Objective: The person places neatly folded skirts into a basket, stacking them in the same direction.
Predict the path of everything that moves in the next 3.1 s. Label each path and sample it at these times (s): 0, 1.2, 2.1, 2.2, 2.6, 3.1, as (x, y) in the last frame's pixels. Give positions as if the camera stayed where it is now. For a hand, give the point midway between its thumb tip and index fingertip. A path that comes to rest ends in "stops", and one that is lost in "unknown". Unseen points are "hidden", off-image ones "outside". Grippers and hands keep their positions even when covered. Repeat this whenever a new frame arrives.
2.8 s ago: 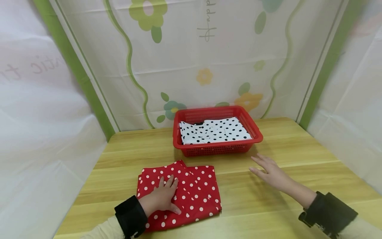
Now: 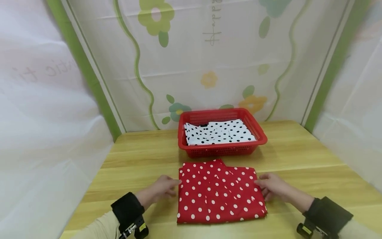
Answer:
folded red skirt with white polka dots: (220, 192) (225, 187) (223, 168) (224, 167) (222, 160) hidden
left hand: (179, 185) (180, 179) (179, 162) (179, 161) (179, 155) unknown
right hand: (258, 183) (264, 179) (263, 160) (262, 159) (259, 153) unknown

